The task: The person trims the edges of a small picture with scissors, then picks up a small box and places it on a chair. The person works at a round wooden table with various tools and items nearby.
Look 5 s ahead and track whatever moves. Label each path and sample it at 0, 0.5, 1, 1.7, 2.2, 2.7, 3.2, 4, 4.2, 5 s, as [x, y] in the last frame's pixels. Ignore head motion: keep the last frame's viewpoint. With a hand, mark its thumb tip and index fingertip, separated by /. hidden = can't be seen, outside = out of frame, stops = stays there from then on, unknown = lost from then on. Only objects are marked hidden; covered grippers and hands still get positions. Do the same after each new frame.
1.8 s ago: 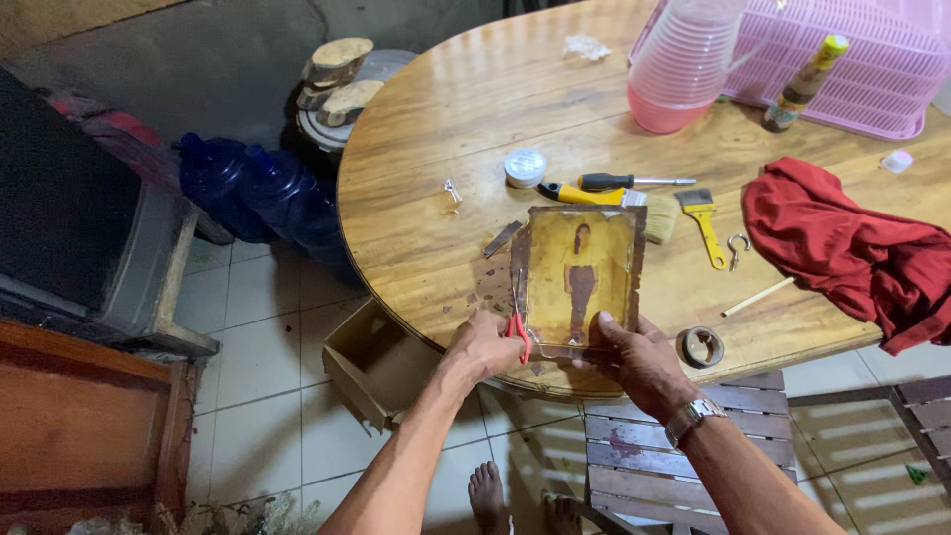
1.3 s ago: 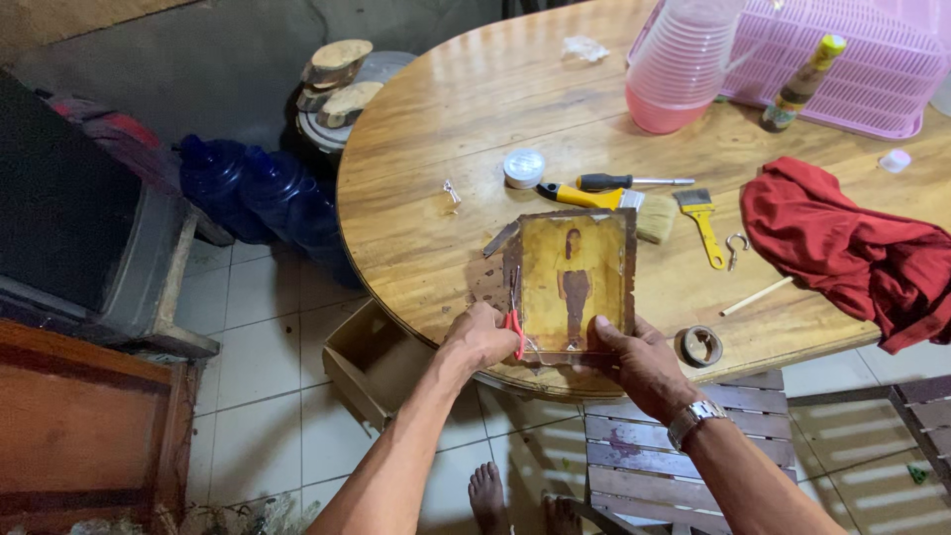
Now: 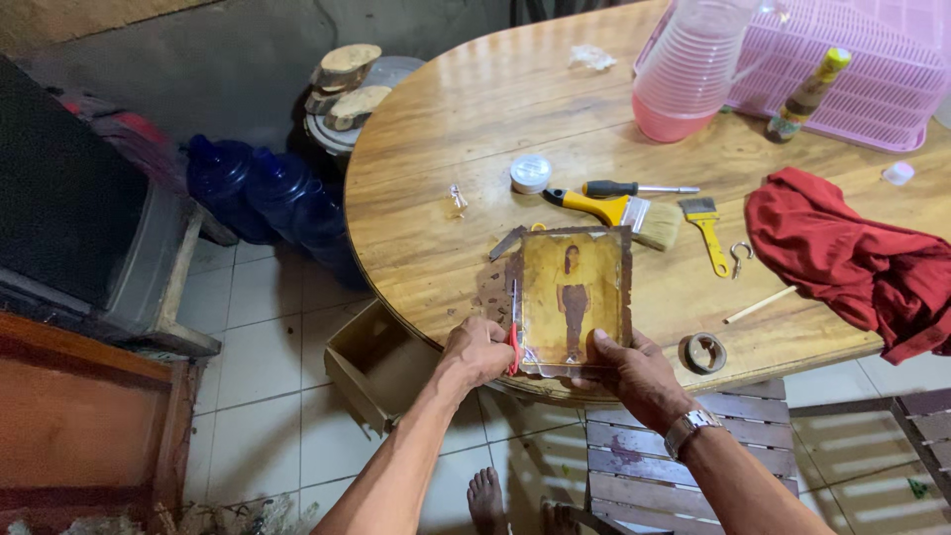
red-handled scissors: [514, 330] [508, 327] [505, 325] [509, 325] [507, 323] [510, 319] [502, 318] [506, 313] [504, 312] [493, 312]
left hand: [510, 356]/[506, 353] [512, 347]/[505, 350] [506, 350]/[498, 353] [513, 350]/[503, 341] [515, 347]/[504, 348] [511, 345]/[504, 339] [505, 346]/[498, 349] [505, 340]/[498, 344] [505, 336]/[496, 341] [499, 336]/[499, 342]

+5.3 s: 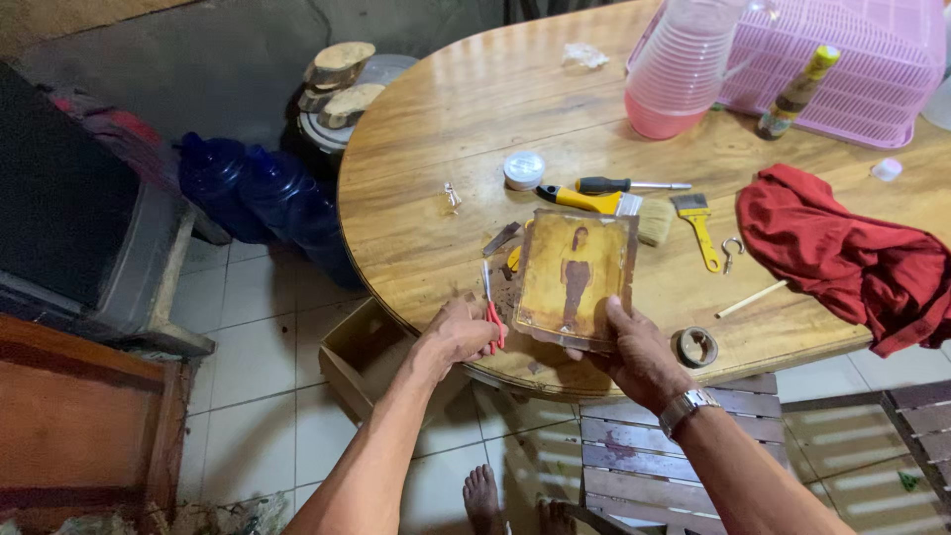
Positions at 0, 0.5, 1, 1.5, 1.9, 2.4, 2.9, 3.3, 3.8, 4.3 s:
old yellowed photograph: [575, 278] [573, 274] [576, 276] [580, 281] [571, 289] [568, 291] [573, 288] [567, 292] [573, 293] [566, 301]
red-handled scissors: [490, 309] [509, 314] [511, 315] [513, 314] [507, 321] stops
left hand: [504, 330]/[502, 333] [506, 341]/[495, 347] [505, 344]/[500, 346] [505, 344]/[492, 346] [498, 346]/[496, 349] [491, 346]/[492, 344] [501, 343]/[502, 341] [497, 342]/[495, 342] [509, 339]/[499, 338] [496, 341]/[490, 345]
right hand: [613, 296]/[587, 304] [596, 311]/[590, 317] [598, 315]/[590, 316] [600, 317]/[595, 319] [594, 324]/[589, 328] [594, 325]/[589, 333] [597, 325]/[591, 331] [592, 326]/[588, 335] [594, 327]/[593, 339] [594, 333]/[585, 338]

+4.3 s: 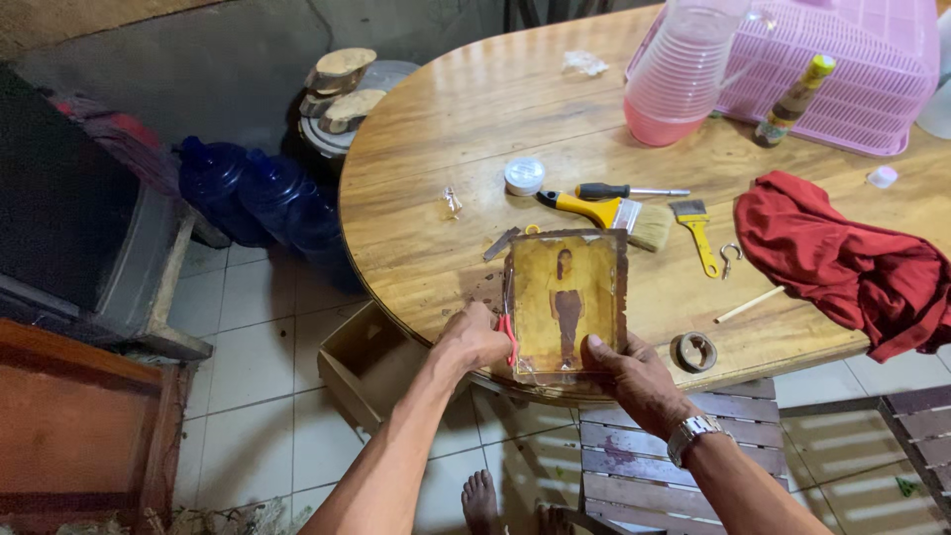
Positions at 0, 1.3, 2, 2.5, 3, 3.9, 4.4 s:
old yellowed photograph: [566, 306] [561, 312] [565, 312] [576, 306] [591, 302] [610, 252] [484, 290]
red-handled scissors: [507, 322] [502, 315] [504, 313] [498, 316] [498, 302] [515, 290] [515, 290]
left hand: [496, 345]/[491, 349] [497, 342]/[487, 345] [505, 336]/[500, 339] [501, 340]/[490, 342] [499, 320]/[487, 321] [500, 279]/[511, 285] [429, 255]/[449, 273]
right hand: [594, 338]/[585, 342] [591, 343]/[576, 338] [590, 344]/[582, 349] [596, 339]/[600, 352] [611, 334]/[615, 346] [592, 306]/[597, 318] [517, 310]/[499, 328]

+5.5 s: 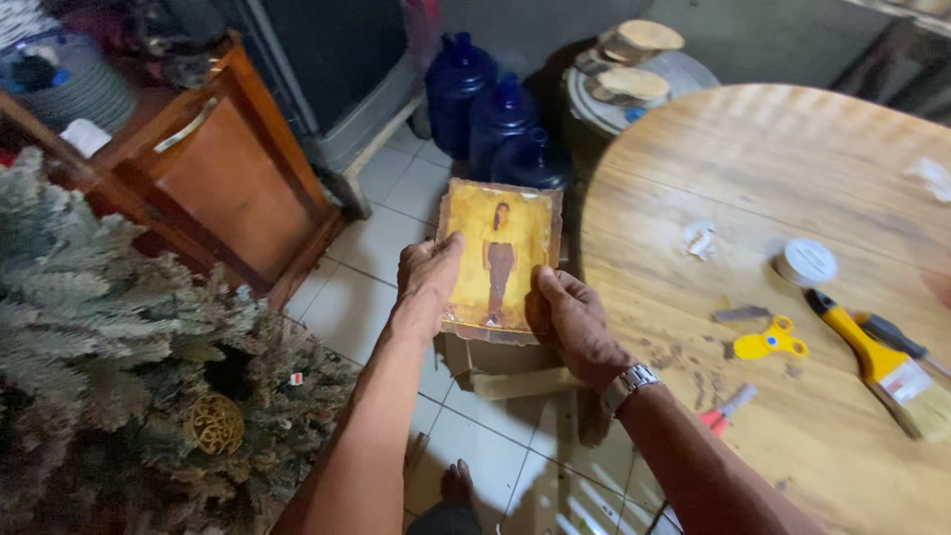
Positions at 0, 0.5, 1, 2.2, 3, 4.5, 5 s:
old yellowed photograph: [499, 262] [463, 247] [436, 250] [398, 261] [405, 263] [333, 217] [322, 196]
left hand: [459, 237]/[463, 256] [403, 214]/[405, 250] [381, 219]/[395, 253] [350, 256]/[359, 267] [326, 219]/[349, 250] [255, 187]/[285, 221] [246, 157]/[266, 185]
right hand: [542, 268]/[544, 301] [513, 233]/[504, 270] [484, 229]/[481, 264] [445, 252]/[446, 271] [453, 239]/[447, 269] [372, 174]/[359, 195] [344, 154]/[332, 179]

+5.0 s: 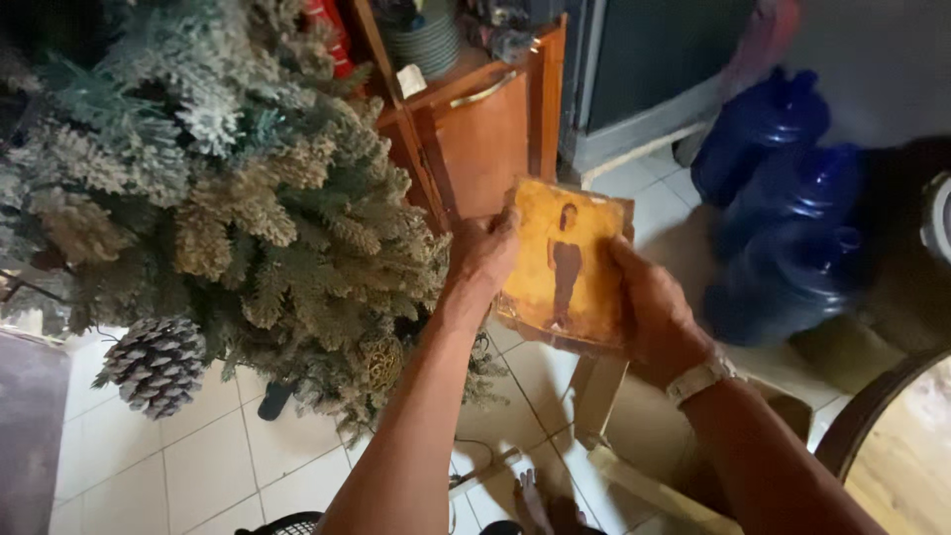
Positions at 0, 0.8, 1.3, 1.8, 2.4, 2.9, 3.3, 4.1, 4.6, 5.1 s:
old yellowed photograph: [565, 265] [539, 188] [533, 148] [545, 103] [532, 78] [521, 69] [517, 68] [515, 72] [515, 73] [526, 77]
left hand: [516, 196]/[514, 225] [488, 133]/[490, 164] [479, 97]/[482, 134] [498, 56]/[499, 95] [483, 39]/[485, 72] [472, 34]/[476, 57] [469, 34]/[471, 56] [465, 39]/[468, 78] [464, 42]/[472, 68] [475, 41]/[475, 81]
right hand: [616, 234]/[583, 251] [584, 163]/[550, 174] [576, 119]/[548, 131] [581, 70]/[554, 82] [568, 37]/[541, 51] [555, 27]/[534, 40] [551, 25]/[528, 39] [551, 20]/[527, 38] [549, 16]/[521, 32] [565, 25]/[539, 40]

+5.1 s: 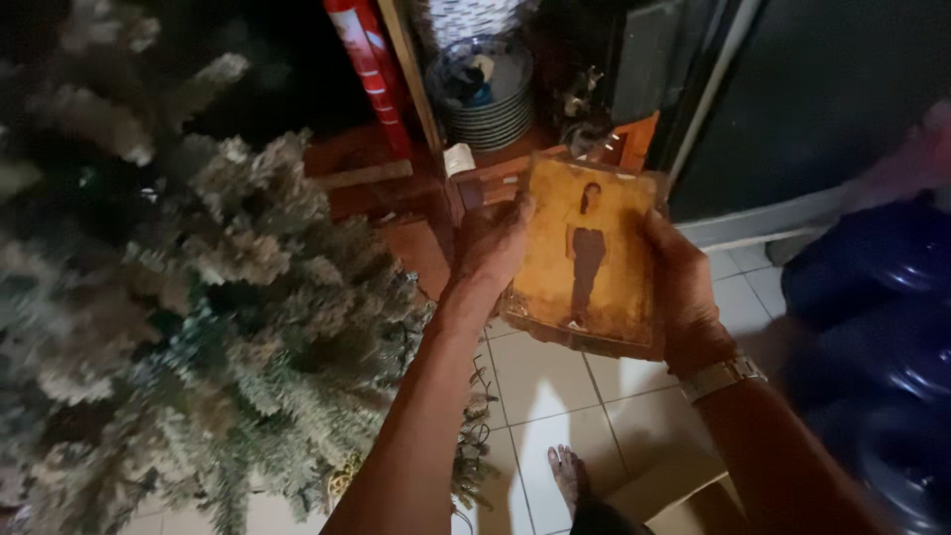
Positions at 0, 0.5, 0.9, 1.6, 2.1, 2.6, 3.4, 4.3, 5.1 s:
old yellowed photograph: [587, 254] [609, 274] [579, 324] [480, 484] outside outside hidden outside outside
left hand: [528, 197]/[523, 232] [552, 197]/[542, 227] [511, 241]/[507, 252] [366, 419]/[359, 484] outside unknown
right hand: [650, 215]/[611, 216] [685, 246]/[638, 228] [657, 307]/[599, 280] [551, 461]/[500, 402] outside/[424, 509] outside unknown

